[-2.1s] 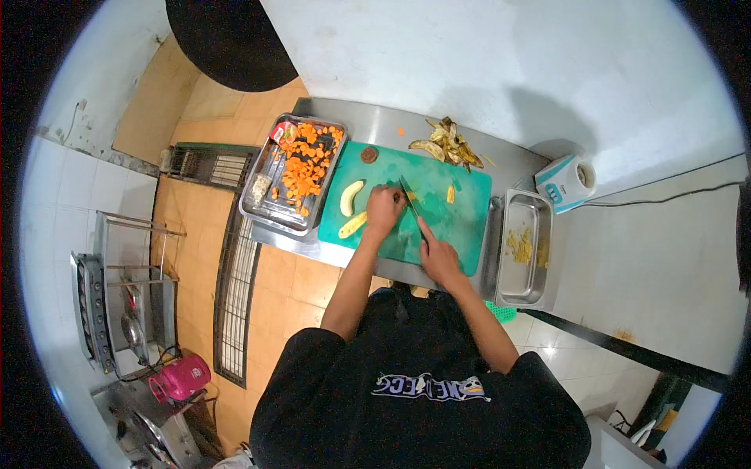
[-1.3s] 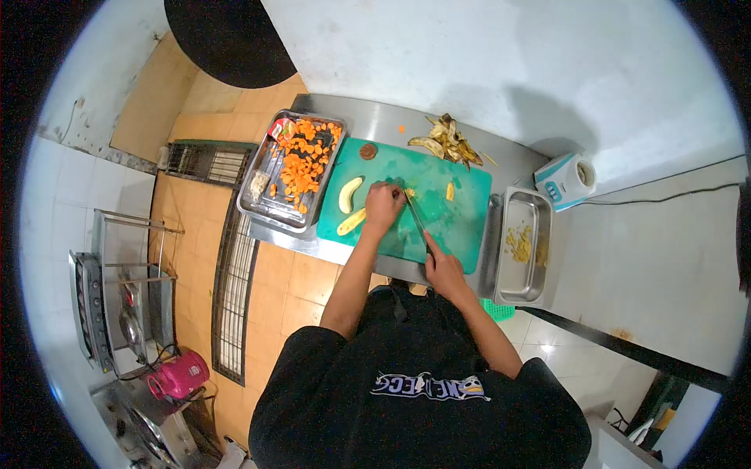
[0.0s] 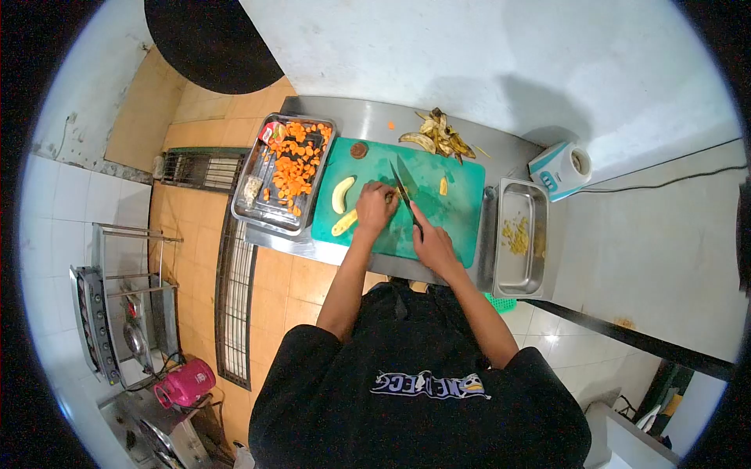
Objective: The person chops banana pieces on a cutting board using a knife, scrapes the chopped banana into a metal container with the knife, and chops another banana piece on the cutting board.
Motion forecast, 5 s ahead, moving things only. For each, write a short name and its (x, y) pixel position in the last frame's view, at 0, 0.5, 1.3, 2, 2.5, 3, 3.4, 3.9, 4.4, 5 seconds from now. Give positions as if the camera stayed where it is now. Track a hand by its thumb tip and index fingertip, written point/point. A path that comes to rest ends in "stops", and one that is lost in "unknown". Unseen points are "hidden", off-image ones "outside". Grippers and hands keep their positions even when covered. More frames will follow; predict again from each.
black-handled kitchen knife: (406, 198) (409, 210) (415, 221) (418, 225) (411, 214) (409, 210) (409, 204) (418, 221) stops
right hand: (415, 231)/(415, 202) (420, 240)/(417, 213) (424, 253)/(422, 226) (430, 258)/(427, 231) (422, 246)/(420, 219) (419, 240)/(417, 213) (418, 234)/(416, 205) (429, 254)/(426, 226) (426, 253)/(424, 224) (424, 248)/(422, 221)

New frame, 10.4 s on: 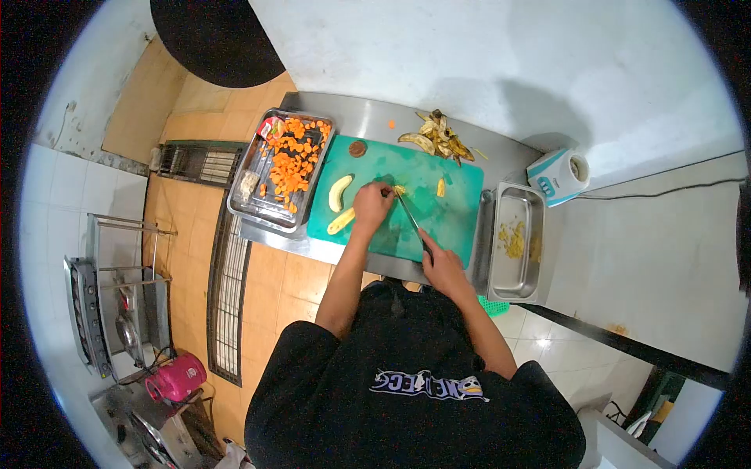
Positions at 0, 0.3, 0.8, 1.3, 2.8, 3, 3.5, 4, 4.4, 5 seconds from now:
black-handled kitchen knife: (414, 224) (410, 218) (410, 219) (410, 210) hidden (405, 207) (408, 206) (411, 206) (414, 206) (405, 207)
right hand: (424, 254)/(422, 227) (422, 248)/(418, 222) (422, 253)/(419, 227) (417, 240)/(415, 213) unknown

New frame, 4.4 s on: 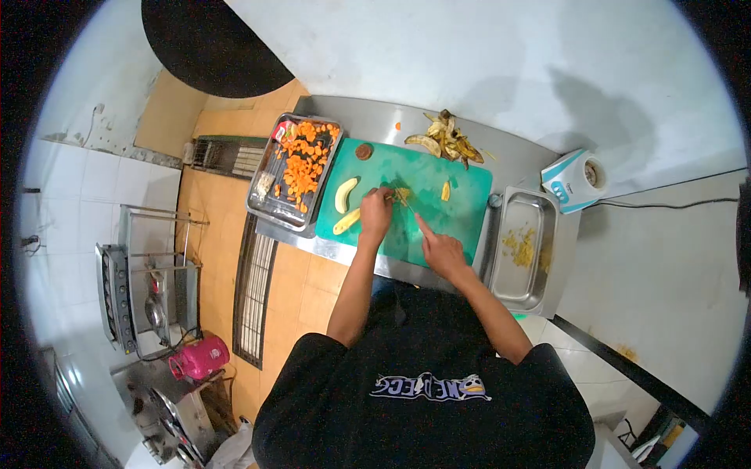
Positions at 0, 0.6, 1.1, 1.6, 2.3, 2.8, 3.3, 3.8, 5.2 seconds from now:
right hand: (424, 240)/(419, 211) (412, 243)/(411, 214) (408, 238)/(410, 209) (415, 238)/(416, 211) (420, 237)/(423, 210) (418, 238)/(421, 211) (417, 240)/(418, 212) stops

